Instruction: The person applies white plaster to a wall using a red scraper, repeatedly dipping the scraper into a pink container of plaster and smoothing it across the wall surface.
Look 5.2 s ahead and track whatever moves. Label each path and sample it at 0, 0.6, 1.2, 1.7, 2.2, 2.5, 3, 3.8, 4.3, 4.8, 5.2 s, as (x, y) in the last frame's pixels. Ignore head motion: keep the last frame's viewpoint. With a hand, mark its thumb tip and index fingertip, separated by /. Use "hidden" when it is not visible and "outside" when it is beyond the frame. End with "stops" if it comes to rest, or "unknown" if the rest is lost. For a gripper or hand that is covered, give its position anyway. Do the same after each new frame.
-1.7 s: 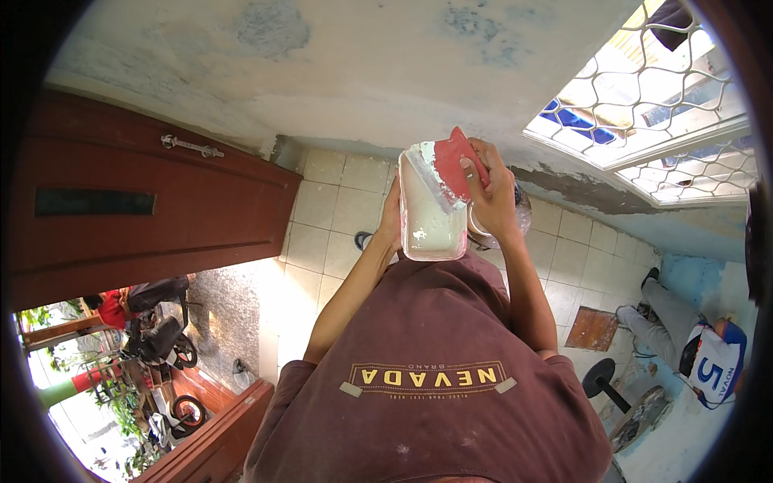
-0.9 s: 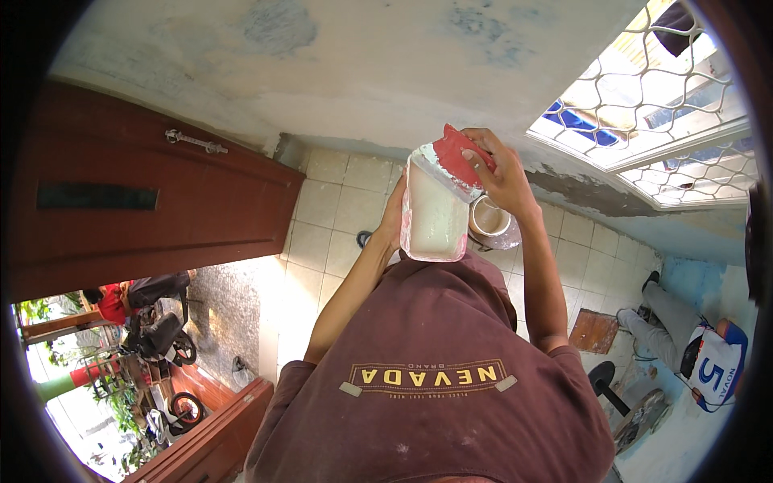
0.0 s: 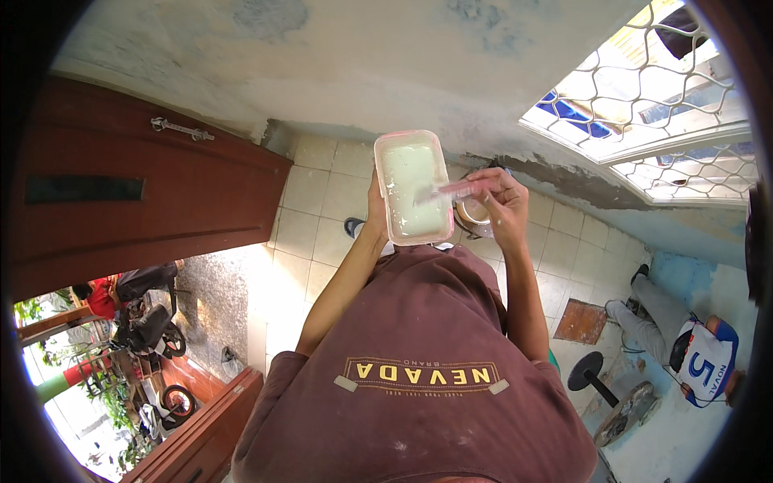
pink plastic plaster container: (413, 187) (425, 198) (424, 196) (429, 207) (427, 205) (429, 202) (430, 206) (420, 186) (396, 179) (341, 155) (313, 148)
red scraper: (449, 191) (445, 166) (445, 168) (460, 131) (458, 115) (460, 113) (452, 110) (450, 136) (404, 133) (350, 137) (307, 140)
left hand: (379, 164)/(414, 158) (385, 162)/(422, 160) (385, 161)/(421, 159) (402, 163)/(432, 160) (399, 161)/(430, 156) (397, 159)/(431, 154) (392, 161)/(428, 159) (376, 156)/(413, 148) (350, 144)/(390, 137) (298, 136)/(341, 122) (280, 134)/(317, 118)
right hand: (475, 185)/(469, 177) (473, 154)/(464, 161) (472, 156)/(463, 164) (487, 125)/(478, 136) (485, 112)/(479, 123) (489, 111)/(479, 122) (483, 107)/(472, 120) (463, 151)/(470, 159) (418, 144)/(429, 148) (361, 139)/(369, 136) (312, 141)/(319, 136)

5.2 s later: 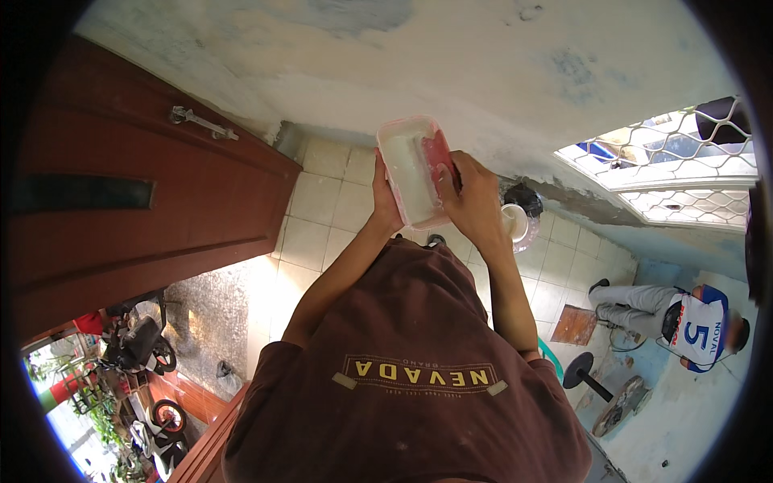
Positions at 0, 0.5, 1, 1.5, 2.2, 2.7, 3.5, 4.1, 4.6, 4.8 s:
pink plastic plaster container: (415, 171) (384, 173) (378, 179) (372, 184) (362, 186) (353, 186) (355, 185) (353, 184) (346, 188) (357, 188)
red scraper: (434, 168) (405, 162) (388, 180) (373, 172) (363, 183) (356, 177) (352, 181) (344, 188) (354, 173) (332, 187)
left hand: (376, 150)/(420, 139) (345, 151)/(390, 139) unknown
right hand: (443, 171)/(447, 166) (409, 173)/(415, 168) (394, 181)/(402, 179) (375, 178)/(384, 176) (370, 184)/(379, 181) (364, 188)/(370, 182) (355, 191)/(363, 186) (354, 193)/(361, 189) (355, 183)/(365, 181) (338, 194)/(349, 192)

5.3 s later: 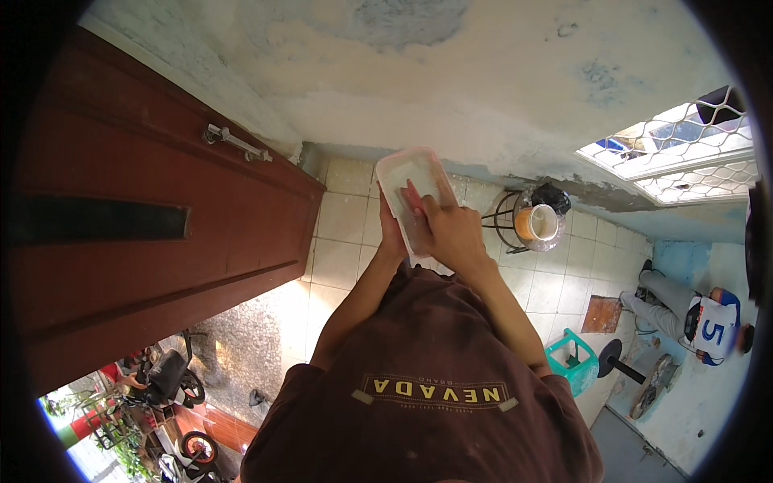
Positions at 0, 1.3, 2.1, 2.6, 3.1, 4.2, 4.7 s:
red scraper: (414, 205) (428, 184) (433, 176) (421, 185) (430, 190) (440, 181) (435, 186)
right hand: (427, 209)/(434, 202) (432, 197)/(441, 195) (438, 184)/(445, 183) (428, 192)/(434, 186) (438, 192)/(446, 193) (444, 188)/(452, 189) (438, 194)/(447, 195)

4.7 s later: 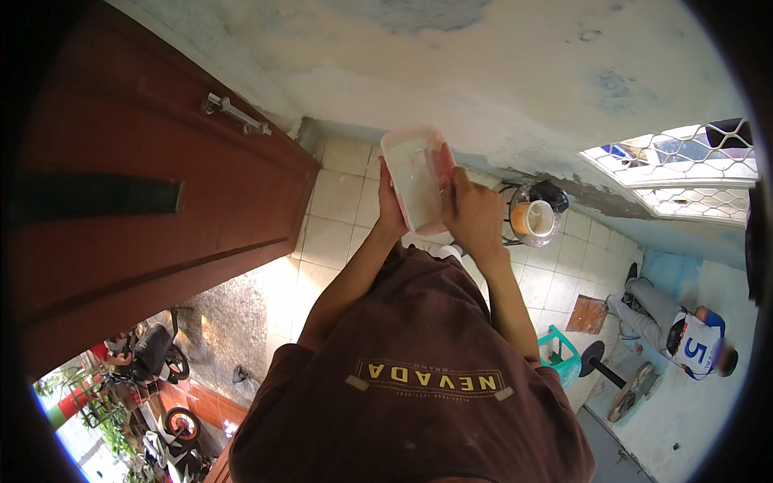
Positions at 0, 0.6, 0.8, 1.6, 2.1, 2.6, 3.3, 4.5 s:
pink plastic plaster container: (418, 181) (421, 181) (415, 181) (415, 180) (417, 183) (417, 183) (422, 189) (462, 163)
red scraper: (442, 173) (416, 182) (423, 168) (410, 179) (414, 177) (412, 173) (426, 166) (482, 159)
left hand: (381, 158)/(428, 149) (379, 160)/(424, 150) (375, 161)/(417, 151) (374, 162)/(414, 153) (372, 165)/(415, 155) (376, 164)/(414, 151) (383, 163)/(423, 153) (420, 141)/(461, 132)
right hand: (445, 181)/(453, 183) (426, 189)/(434, 183) (426, 182)/(437, 180) (417, 193)/(427, 189) (418, 189)/(429, 187) (417, 181)/(427, 181) (428, 175)/(437, 175) (487, 166)/(495, 169)

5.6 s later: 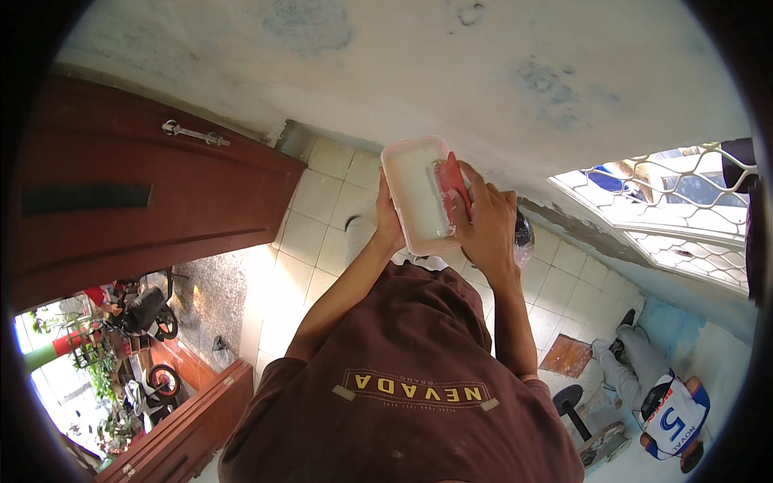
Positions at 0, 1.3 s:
pink plastic plaster container: (423, 196) (418, 175)
red scraper: (449, 190) (450, 166)
left hand: (380, 169)/(426, 161) (381, 150)/(424, 138)

